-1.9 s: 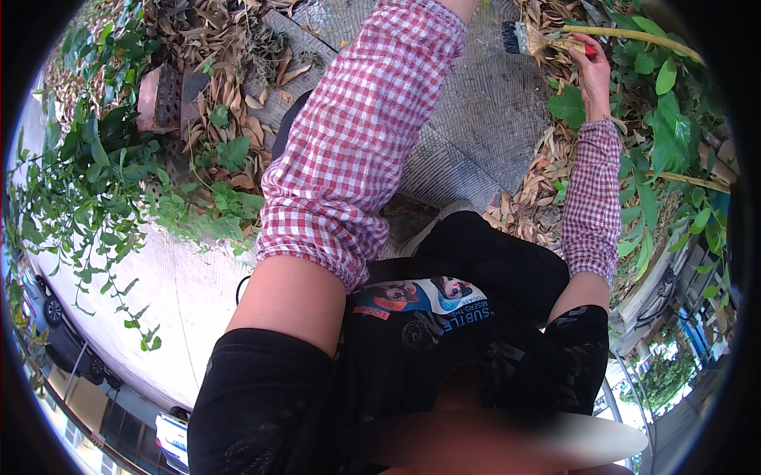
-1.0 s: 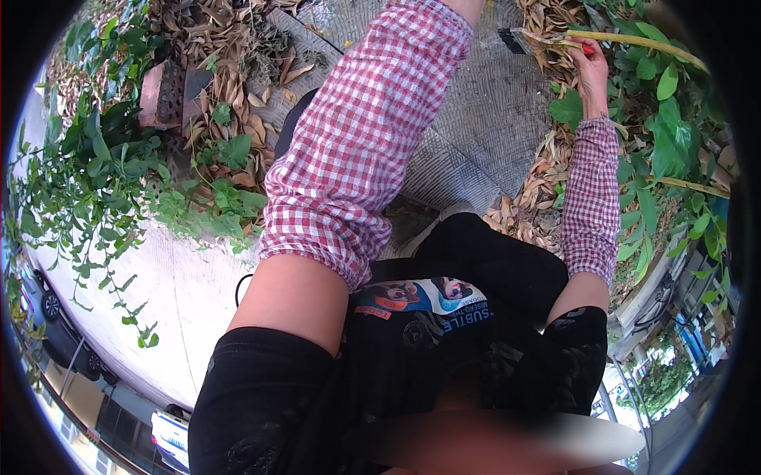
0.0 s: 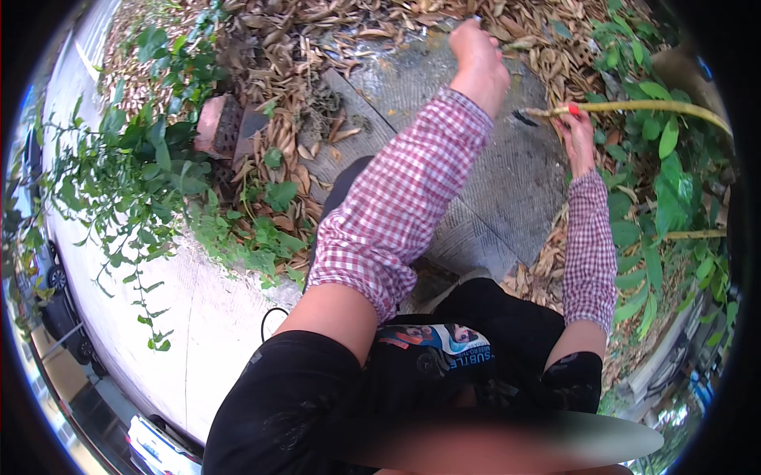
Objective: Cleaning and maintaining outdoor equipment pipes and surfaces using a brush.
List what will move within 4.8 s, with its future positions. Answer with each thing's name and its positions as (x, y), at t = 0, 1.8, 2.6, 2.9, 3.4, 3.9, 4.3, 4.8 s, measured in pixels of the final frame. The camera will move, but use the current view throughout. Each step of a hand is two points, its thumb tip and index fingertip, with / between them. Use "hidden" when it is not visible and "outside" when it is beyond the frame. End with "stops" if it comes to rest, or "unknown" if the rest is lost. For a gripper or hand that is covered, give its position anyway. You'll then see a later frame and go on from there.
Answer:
paintbrush with red-tipped handle: (541, 114) (551, 115) (543, 119) (546, 121) (540, 110) (526, 108) (525, 110) (541, 119)
left hand: (477, 22)/(484, 25) (550, 75)/(552, 64) (553, 103)/(561, 89) (558, 101)/(559, 95) (554, 96)/(557, 89) (541, 90)/(545, 83) (539, 87)/(544, 83) (557, 110)/(554, 104)
right hand: (567, 114)/(570, 105) (563, 97)/(570, 96) (557, 96)/(558, 96) (566, 115)/(562, 111) (564, 119)/(560, 115) (551, 81)/(548, 70) (549, 74)/(551, 65) (566, 103)/(560, 91)

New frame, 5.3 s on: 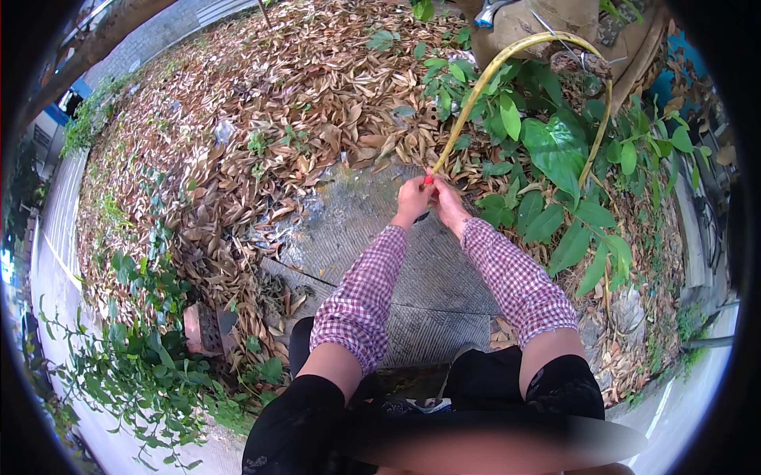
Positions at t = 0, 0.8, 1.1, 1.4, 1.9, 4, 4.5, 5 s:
paintbrush with red-tipped handle: (424, 204) (425, 203) (424, 201) (417, 205) (412, 202) (469, 150) (675, 112) (659, 93)
beige cloth rag: (642, 50) (642, 50) (642, 50) (642, 50) (642, 50) (633, 167) (674, 170) (675, 150)
left hand: (436, 184)/(431, 180) (431, 183)/(431, 179) (430, 181)/(429, 178) (425, 184)/(424, 181) (414, 185)/(412, 187) (464, 90)/(462, 95) unknown
right hand: (439, 174)/(430, 170) (436, 182)/(441, 176) (468, 181)/(465, 173) (656, 150)/(643, 131) (649, 76)/(649, 72) (650, 133)/(641, 117) (651, 149)/(646, 133) (637, 135)/(628, 115)

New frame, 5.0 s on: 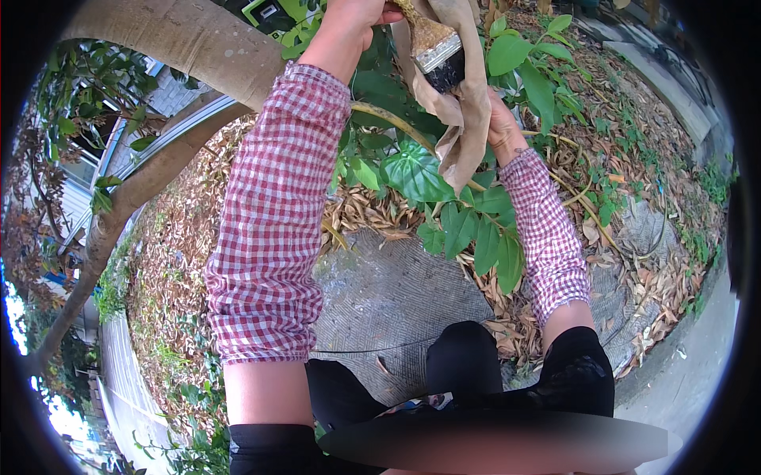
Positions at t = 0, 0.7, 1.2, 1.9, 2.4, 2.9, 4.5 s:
paintbrush with red-tipped handle: (428, 38) (430, 36) (413, 28) (375, 176) (344, 275) (355, 258) (361, 258)
beige cloth rag: (464, 89) (458, 95) (481, 90) (467, 115) (465, 180) (467, 211) (457, 187)
left hand: outside outside outside (308, 125)/(330, 116) (321, 265)/(326, 263) (328, 247)/(331, 248) (331, 257)/(333, 257)
right hand: (469, 88)/(452, 75) (461, 76)/(448, 70) (497, 84)/(480, 80) (503, 96)/(478, 94) (467, 115)/(445, 120) (487, 107)/(467, 99) (487, 91)/(465, 86)

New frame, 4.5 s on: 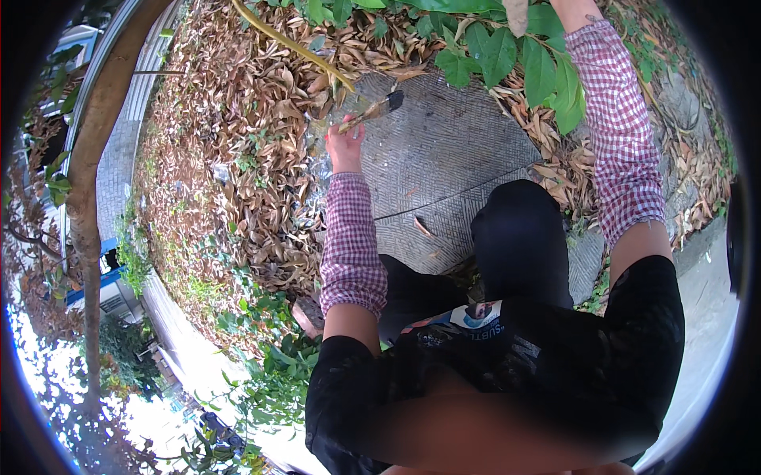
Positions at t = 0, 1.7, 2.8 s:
paintbrush with red-tipped handle: (370, 113) (388, 77) (354, 114)
beige cloth rag: (516, 14) outside outside
left hand: (334, 121)/(336, 120) (353, 92)/(350, 87) (324, 131)/(322, 126)

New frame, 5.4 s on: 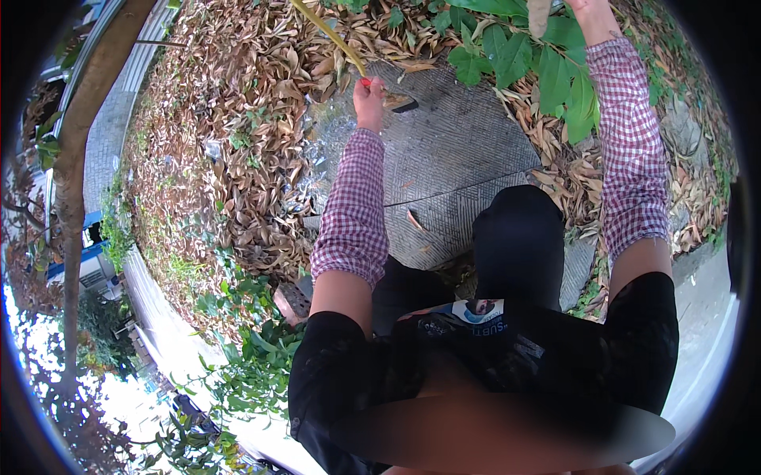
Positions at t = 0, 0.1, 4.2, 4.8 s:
paintbrush with red-tipped handle: (391, 99) (391, 99) (356, 93) (370, 57)
left hand: (376, 77)/(377, 78) (377, 76)/(378, 77) (298, 68)/(311, 72) (289, 19)/(306, 22)

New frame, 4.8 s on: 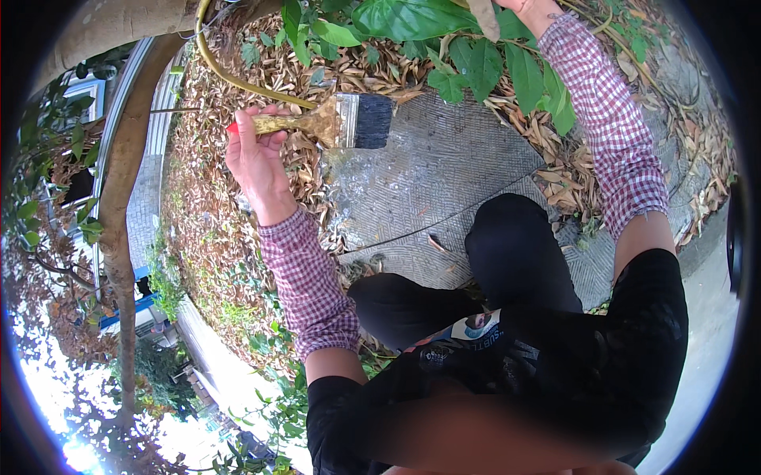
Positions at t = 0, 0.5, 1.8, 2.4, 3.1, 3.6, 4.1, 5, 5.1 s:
paintbrush with red-tipped handle: (319, 121) outside outside (379, 143) (383, 136) (388, 133) (388, 136) (383, 135) (381, 135)
beige cloth rag: (484, 17) outside outside outside outside outside hidden hidden hidden
right hand: outside outside outside outside outside outside (399, 103)/(371, 91) (331, 238)/(328, 230) (329, 237)/(327, 231)

